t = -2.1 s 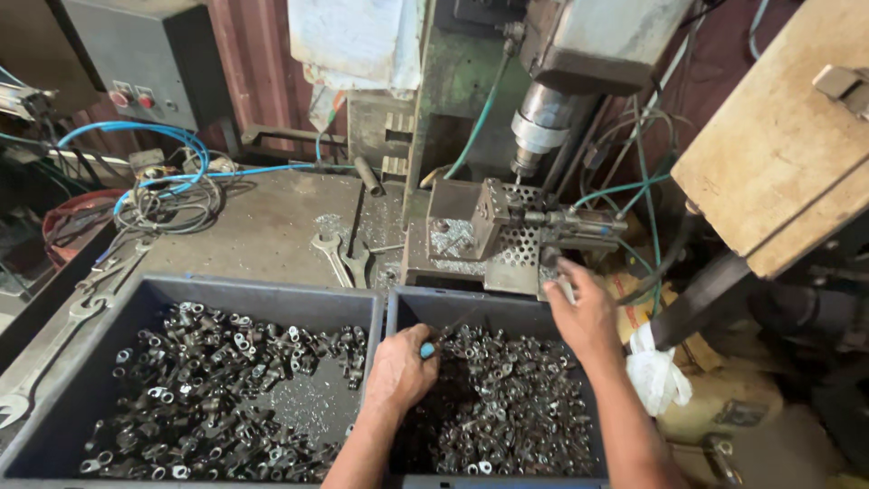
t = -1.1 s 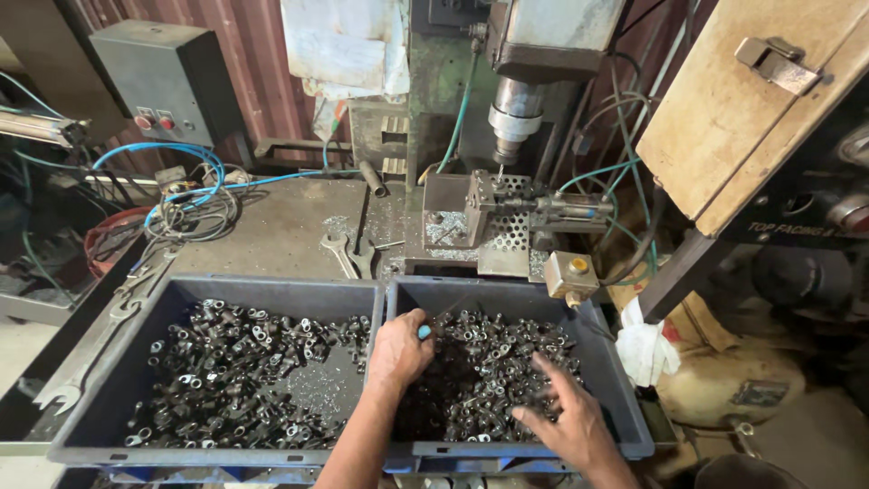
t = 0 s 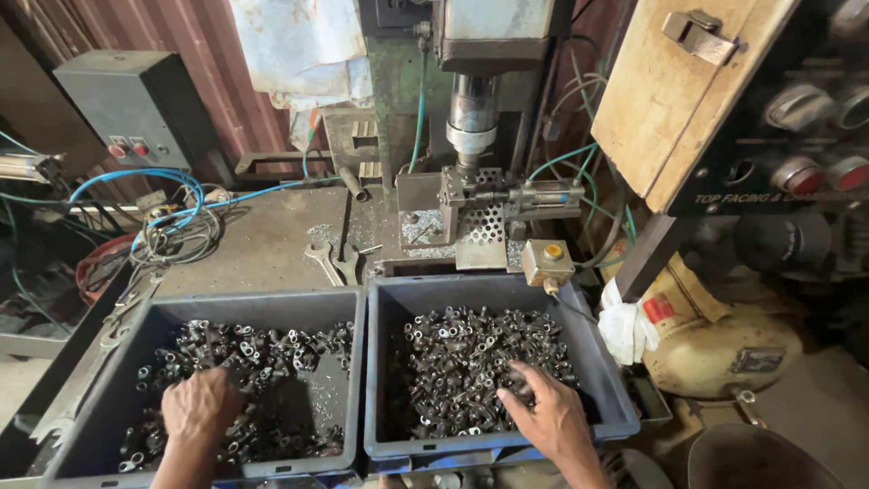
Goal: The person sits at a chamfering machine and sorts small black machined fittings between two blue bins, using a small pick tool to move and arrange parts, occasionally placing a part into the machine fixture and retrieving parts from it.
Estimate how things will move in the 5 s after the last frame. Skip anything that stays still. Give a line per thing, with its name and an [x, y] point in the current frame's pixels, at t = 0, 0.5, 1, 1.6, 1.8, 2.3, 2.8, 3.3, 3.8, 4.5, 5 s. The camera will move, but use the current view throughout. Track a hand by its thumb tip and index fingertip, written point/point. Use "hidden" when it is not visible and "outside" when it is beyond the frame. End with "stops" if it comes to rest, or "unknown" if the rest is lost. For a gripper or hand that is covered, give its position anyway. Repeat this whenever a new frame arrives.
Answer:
pick tool with blue handle: [212, 369] [218, 383] [204, 346] [517, 353] [512, 355] [441, 288] [455, 212] [389, 255] [407, 338] [421, 344] [423, 337]
small black machined fitting: hidden hidden hidden [542, 363] [547, 365] [521, 372] [517, 373] [518, 375] [501, 322] [484, 208] [471, 197]
left hand: [228, 388]/[226, 391] [236, 411]/[235, 416] [240, 386]/[234, 378] [526, 407]/[538, 371] [520, 403]/[531, 358] [444, 290]/[449, 270] [437, 214]/[434, 217] [404, 266]/[404, 253] [408, 342]/[409, 326] [422, 348]/[422, 329] [420, 344]/[421, 330]
right hand: [503, 392]/[513, 362] [508, 395]/[527, 355] [503, 392]/[514, 362] [535, 363]/[525, 362] [533, 370]/[527, 361] [498, 390]/[494, 371] [498, 391]/[495, 375] [501, 386]/[497, 376] [513, 332]/[506, 319] [498, 205]/[501, 206] [537, 261]/[548, 237]

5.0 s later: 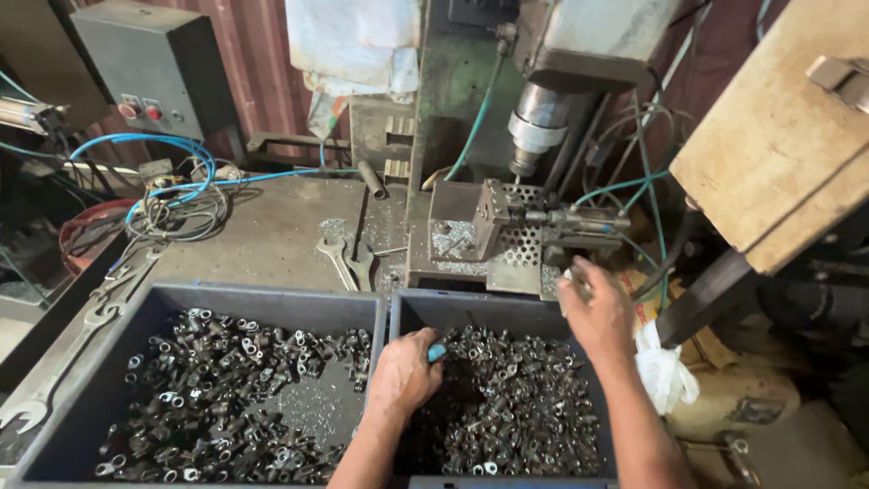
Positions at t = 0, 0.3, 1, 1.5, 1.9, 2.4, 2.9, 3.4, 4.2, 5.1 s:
pick tool with blue handle: [437, 350] [436, 346] [427, 342] [371, 330] [261, 333] [259, 365] [254, 359] [473, 351] [457, 252] [466, 218]
small black machined fitting: [516, 215] [516, 215] [516, 215] [516, 215] [516, 215] [516, 215] [516, 215] [516, 215] [516, 215] [499, 214]
left hand: [434, 358]/[435, 343] [432, 356]/[432, 339] [425, 349]/[422, 336] [382, 330]/[379, 308] [272, 371]/[264, 374] [268, 391]/[263, 398] [270, 386]/[258, 385] [497, 388]/[499, 369] [451, 253]/[454, 248] [464, 229]/[454, 224]
right hand: [563, 286]/[577, 262] [574, 295]/[588, 270] [553, 385]/[564, 353] [529, 410]/[547, 373] [543, 402]/[546, 375] [534, 407]/[542, 381] [524, 401]/[531, 376] [527, 397]/[524, 376] [515, 413]/[513, 394] [513, 417]/[512, 406]

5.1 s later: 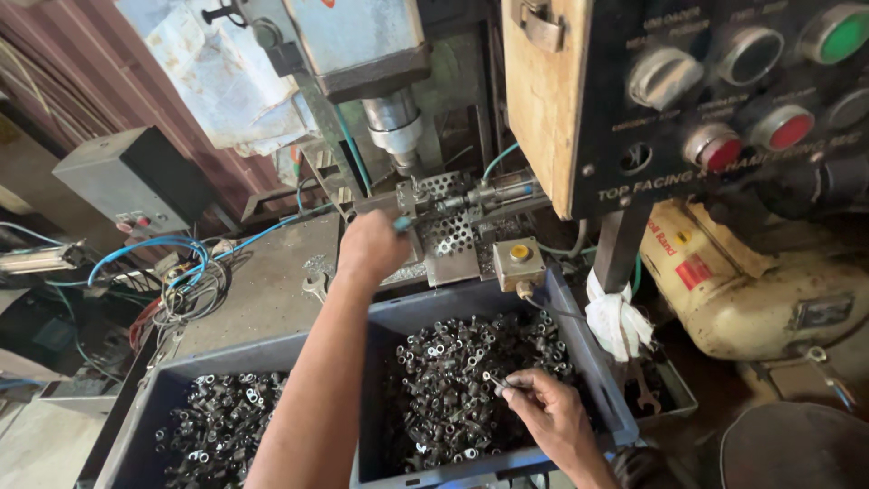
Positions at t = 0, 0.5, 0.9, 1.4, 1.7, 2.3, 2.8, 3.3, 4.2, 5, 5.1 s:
pick tool with blue handle: [405, 221] [400, 349] [416, 350] [421, 353] [421, 350] [420, 339] [334, 367] [300, 417] [280, 403] [461, 370] [462, 370]
small black machined fitting: [502, 384] [512, 362] [436, 246] [444, 210] [421, 209] stops
left hand: [404, 232]/[397, 230] [405, 349]/[402, 335] [416, 360]/[415, 341] [418, 357]/[421, 340] [416, 356]/[419, 337] [416, 351]/[416, 333] [340, 373]/[330, 349] [301, 429]/[302, 438] [300, 432]/[294, 415] [492, 393]/[483, 392] [493, 391]/[483, 389]
right hand: [508, 394]/[507, 383] [528, 364]/[522, 356] [481, 235]/[481, 231] [479, 198]/[484, 196] [473, 228]/[479, 207] [527, 263]/[542, 225] [506, 390]/[513, 353] [503, 398]/[510, 366] [506, 396]/[511, 366] [514, 417]/[507, 393] [515, 420]/[507, 396]

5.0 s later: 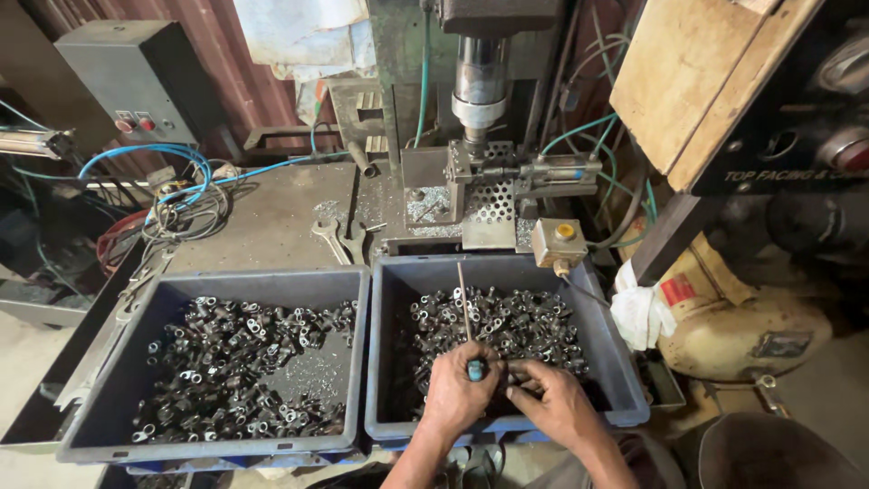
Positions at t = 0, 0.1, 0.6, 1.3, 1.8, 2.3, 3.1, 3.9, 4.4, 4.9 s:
pick tool with blue handle: [471, 340] [473, 340] [469, 336] [423, 233] [462, 181] [393, 301] [429, 320] [430, 313] [422, 295] [334, 305]
small black machined fitting: [509, 375] [511, 379] [513, 376] [533, 350] [530, 351] [528, 342] [491, 180] [472, 172] stops
left hand: [499, 366]/[490, 364] [501, 365]/[491, 361] [497, 356]/[491, 349] [429, 232]/[427, 228] [447, 188]/[443, 194] [408, 305]/[407, 294] [427, 327]/[428, 309] [430, 321]/[431, 303] [424, 305]/[422, 282] [328, 309]/[328, 302]
right hand: [511, 393]/[507, 370] [511, 396]/[506, 373] [511, 386]/[502, 373] [505, 368]/[513, 351] [506, 367]/[503, 358] [527, 347]/[521, 344] [513, 184]/[517, 183] [567, 244]/[580, 220] [538, 307]/[565, 263] [517, 363]/[529, 330]

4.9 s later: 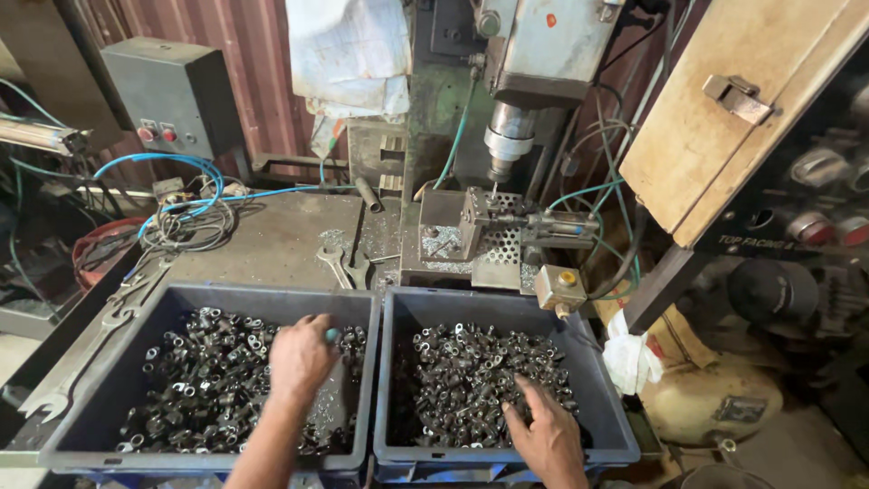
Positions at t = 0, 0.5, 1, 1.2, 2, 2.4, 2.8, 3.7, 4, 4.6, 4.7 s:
pick tool with blue handle: [331, 334] [295, 356] [326, 345] [322, 340] [294, 334] [490, 370] [474, 364] [483, 236] [450, 228] [417, 346] [421, 349]
small black machined fitting: hidden hidden hidden hidden hidden [533, 388] [522, 388] [515, 395] [511, 396] [514, 342] [507, 297]
left hand: [325, 337]/[325, 330] [302, 378]/[301, 390] [320, 373]/[317, 383] [319, 371]/[317, 381] [317, 351]/[308, 349] [534, 382]/[522, 374] [486, 398]/[461, 337] [466, 233]/[458, 236] [449, 244]/[446, 239] [414, 352]/[418, 330] [419, 352]/[424, 330]
right hand: [507, 407]/[520, 375] [511, 411]/[521, 382] [511, 414]/[520, 385] [511, 414]/[520, 385] [510, 415]/[519, 387] [526, 408]/[529, 375] [512, 407]/[510, 386] [490, 422]/[494, 402] [493, 420]/[492, 412] [514, 353]/[508, 348] [511, 305]/[507, 299]

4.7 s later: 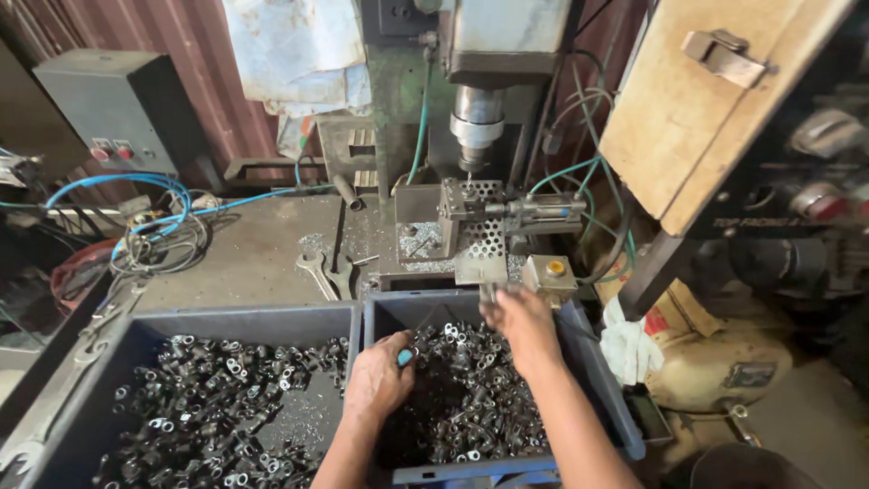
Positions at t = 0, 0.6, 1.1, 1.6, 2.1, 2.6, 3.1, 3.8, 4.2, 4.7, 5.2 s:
pick tool with blue handle: [407, 353] [414, 351] [412, 346] [410, 339] [422, 350] [415, 363] [406, 377] [404, 400] stops
small black machined fitting: [489, 293] [483, 218] [466, 210] [466, 210] [466, 210] [466, 210] [466, 210] [466, 210] [466, 210] [466, 210] hidden
left hand: [407, 355]/[410, 332] [413, 362]/[416, 337] [412, 356]/[415, 330] [408, 350]/[411, 322] [411, 360]/[413, 354] [437, 374]/[414, 347] [425, 373]/[405, 353] outside outside [399, 473]/[459, 452] [401, 448]/[473, 428]
right hand: [500, 296]/[495, 290] [496, 216]/[499, 215] [525, 284]/[535, 257] [536, 282]/[554, 252] outside/[441, 465] unknown

